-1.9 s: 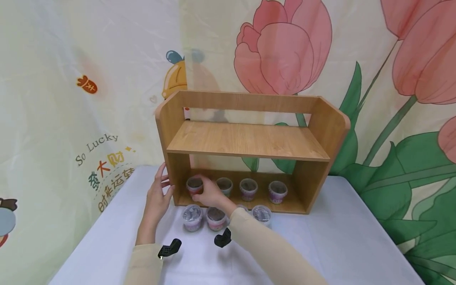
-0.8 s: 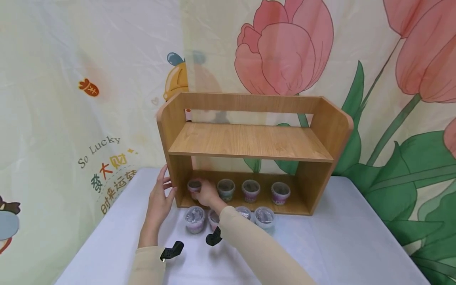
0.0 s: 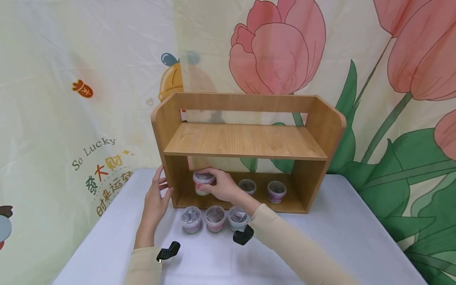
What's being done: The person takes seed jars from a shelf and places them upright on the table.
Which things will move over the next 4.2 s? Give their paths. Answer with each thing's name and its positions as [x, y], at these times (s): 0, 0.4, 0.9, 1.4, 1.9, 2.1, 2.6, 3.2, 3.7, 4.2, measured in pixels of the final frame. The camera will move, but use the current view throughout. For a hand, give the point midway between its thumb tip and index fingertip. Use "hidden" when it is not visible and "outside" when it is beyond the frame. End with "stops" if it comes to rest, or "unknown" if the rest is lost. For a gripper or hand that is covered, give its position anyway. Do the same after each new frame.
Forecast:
seed jar with pink label: [204, 182] [223, 184] [257, 183] [276, 188] [291, 199] [292, 206] [288, 215] stops
right hand: [196, 182] [215, 184] [250, 184] [271, 190] [286, 201] [287, 209] [281, 217] [278, 220] [279, 221] [267, 200]

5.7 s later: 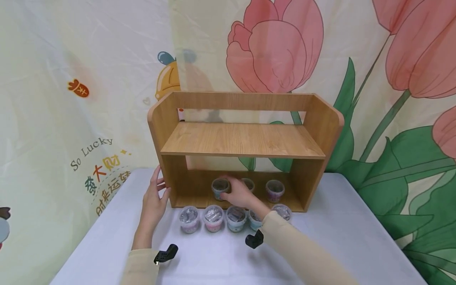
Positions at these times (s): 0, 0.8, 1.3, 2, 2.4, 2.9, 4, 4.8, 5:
seed jar with teal label: [220, 188] [218, 189] [217, 189] [223, 184] [247, 185] [286, 191] [310, 217] [306, 219] [306, 220]
right hand: [217, 188] [214, 191] [212, 192] [218, 185] [242, 187] [282, 193] [306, 218] [302, 222] [302, 222]

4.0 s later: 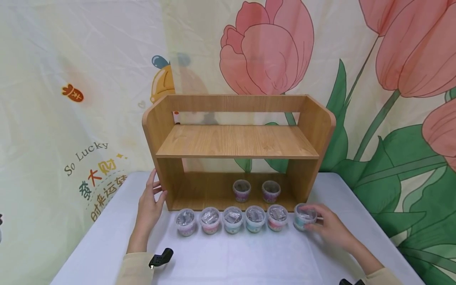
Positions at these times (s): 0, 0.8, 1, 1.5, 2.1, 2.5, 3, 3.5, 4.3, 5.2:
seed jar with purple label: [242, 190] [242, 190] [242, 190] [242, 190] [242, 190] [241, 189] [240, 189] [241, 188] [296, 192] [332, 214]
right hand: [302, 218] [298, 222] [297, 222] [284, 209] [242, 188] [237, 189] [235, 192] [236, 190] [291, 195] [326, 215]

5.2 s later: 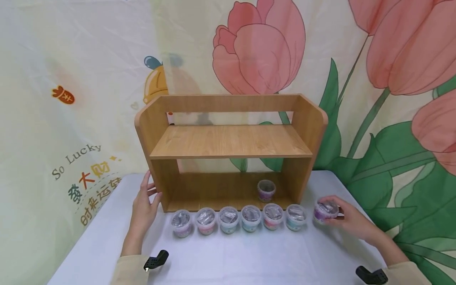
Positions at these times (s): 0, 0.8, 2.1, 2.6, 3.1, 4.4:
seed jar with purple label: [326, 211] [321, 219] stops
seed jar with purple label: [266, 190] [266, 190] [266, 190] [265, 189] [264, 187] [352, 205]
right hand: [320, 212] [317, 221] [267, 188] [260, 191] [258, 189] [346, 207]

